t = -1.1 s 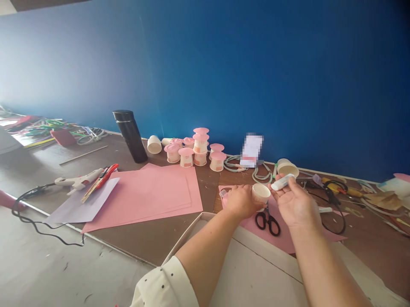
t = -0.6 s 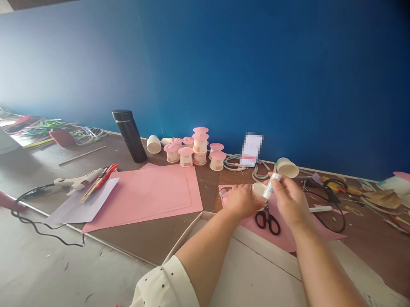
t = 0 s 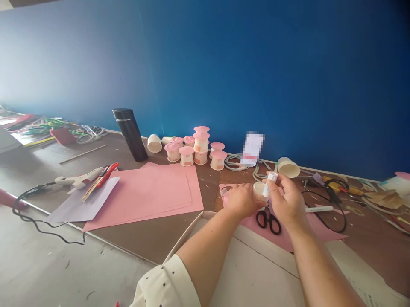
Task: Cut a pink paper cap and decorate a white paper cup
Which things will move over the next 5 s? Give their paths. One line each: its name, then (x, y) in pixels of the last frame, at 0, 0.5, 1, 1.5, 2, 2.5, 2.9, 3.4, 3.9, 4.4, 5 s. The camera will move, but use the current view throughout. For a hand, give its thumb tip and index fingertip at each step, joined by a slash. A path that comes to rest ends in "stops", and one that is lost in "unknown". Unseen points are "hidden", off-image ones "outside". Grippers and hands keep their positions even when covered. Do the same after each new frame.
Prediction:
white glue stick: (269, 184) (277, 183) (285, 180) (280, 181) (280, 181) (286, 182) (281, 181) (284, 180) (284, 181) (287, 182) (282, 182)
right hand: (270, 180)/(269, 174) (278, 178)/(277, 173) (292, 177)/(289, 171) (281, 178)/(281, 174) (282, 177)/(282, 172) (294, 176)/(286, 177) (285, 176)/(282, 172) (285, 176)/(285, 171) (284, 177)/(287, 172) (295, 176)/(290, 175) (289, 176)/(285, 175)

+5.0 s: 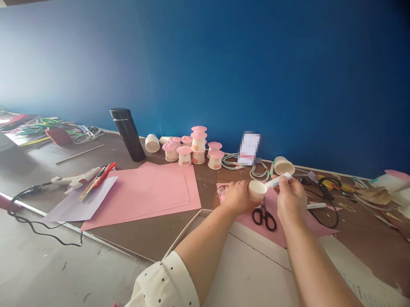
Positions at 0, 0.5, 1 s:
white glue stick: (277, 180) (277, 179) (267, 174)
right hand: (284, 174)/(280, 173) (281, 176)/(280, 171) (271, 172)/(272, 162)

